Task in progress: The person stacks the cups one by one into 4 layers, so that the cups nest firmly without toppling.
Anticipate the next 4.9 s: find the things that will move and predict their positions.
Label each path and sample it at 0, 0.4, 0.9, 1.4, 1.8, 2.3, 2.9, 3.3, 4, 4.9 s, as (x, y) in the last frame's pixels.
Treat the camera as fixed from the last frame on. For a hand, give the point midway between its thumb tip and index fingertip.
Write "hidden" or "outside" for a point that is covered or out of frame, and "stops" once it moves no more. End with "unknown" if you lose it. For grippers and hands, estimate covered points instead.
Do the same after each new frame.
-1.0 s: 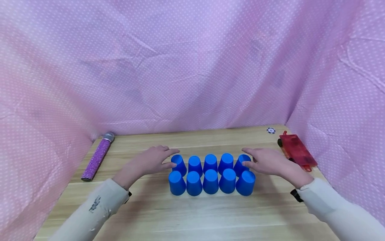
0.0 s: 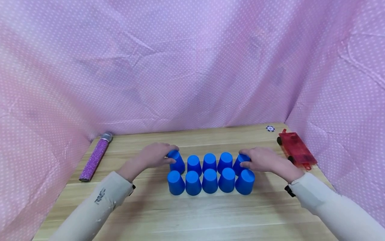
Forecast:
blue plastic cup: (176, 161) (185, 146) (200, 145) (207, 148) stops
left hand: (175, 158) (186, 142) (201, 140) (209, 144) (209, 144) (209, 145) (198, 140) (192, 158) (195, 164) (197, 162)

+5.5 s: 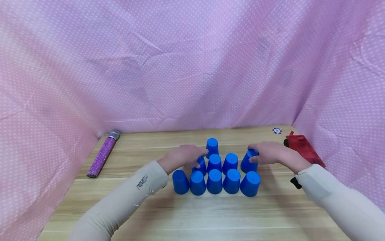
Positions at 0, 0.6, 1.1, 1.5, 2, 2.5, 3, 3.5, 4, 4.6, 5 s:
blue plastic cup: (250, 161) (243, 147) (236, 146) (233, 146) (231, 146) (227, 148) stops
right hand: (248, 157) (242, 142) (235, 140) (231, 141) (229, 142) (225, 145) (224, 146) (223, 146) (232, 147) (231, 160) (230, 161)

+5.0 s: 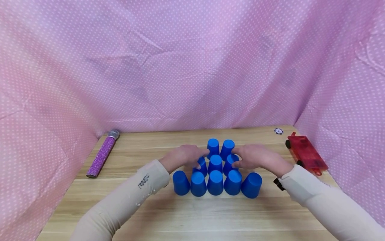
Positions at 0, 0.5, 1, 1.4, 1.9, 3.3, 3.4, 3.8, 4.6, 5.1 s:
blue plastic cup: (200, 165) (201, 165) (200, 164) (201, 165) (201, 164) (200, 152) stops
left hand: (203, 164) (203, 164) (203, 163) (204, 163) (202, 164) (200, 147) stops

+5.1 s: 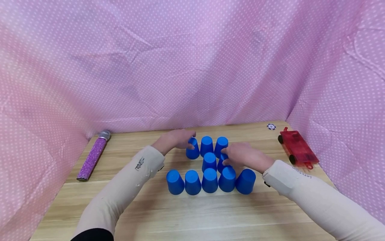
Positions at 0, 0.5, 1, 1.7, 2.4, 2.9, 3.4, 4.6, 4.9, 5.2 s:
blue plastic cup: (223, 161) (223, 162) (224, 162) (223, 162) (222, 161) (223, 161) (223, 161) (237, 155) (238, 153) (237, 151)
left hand: (194, 143) (198, 147) (206, 157) (214, 163) stops
right hand: (222, 160) (222, 160) (222, 160) (222, 160) (222, 160) (222, 161) (222, 161) (236, 150) (237, 148) (236, 146)

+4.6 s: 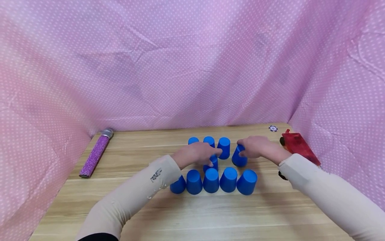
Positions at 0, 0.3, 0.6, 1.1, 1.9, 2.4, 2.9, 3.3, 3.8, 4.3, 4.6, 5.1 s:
right hand: (238, 151) (239, 148) (238, 146) (237, 144) (236, 144) (236, 144) (236, 144) (236, 144) (239, 139) (249, 164) (246, 175) (246, 181)

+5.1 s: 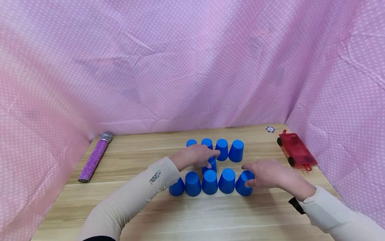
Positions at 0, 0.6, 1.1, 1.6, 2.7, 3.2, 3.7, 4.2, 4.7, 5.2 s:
blue plastic cup: (210, 164) (210, 164) (210, 163) (210, 164) (208, 150) (201, 140) (197, 131) stops
left hand: (214, 165) (214, 165) (214, 166) (214, 165) (211, 146) (203, 134) (198, 125) (199, 126) (200, 128) (201, 128)

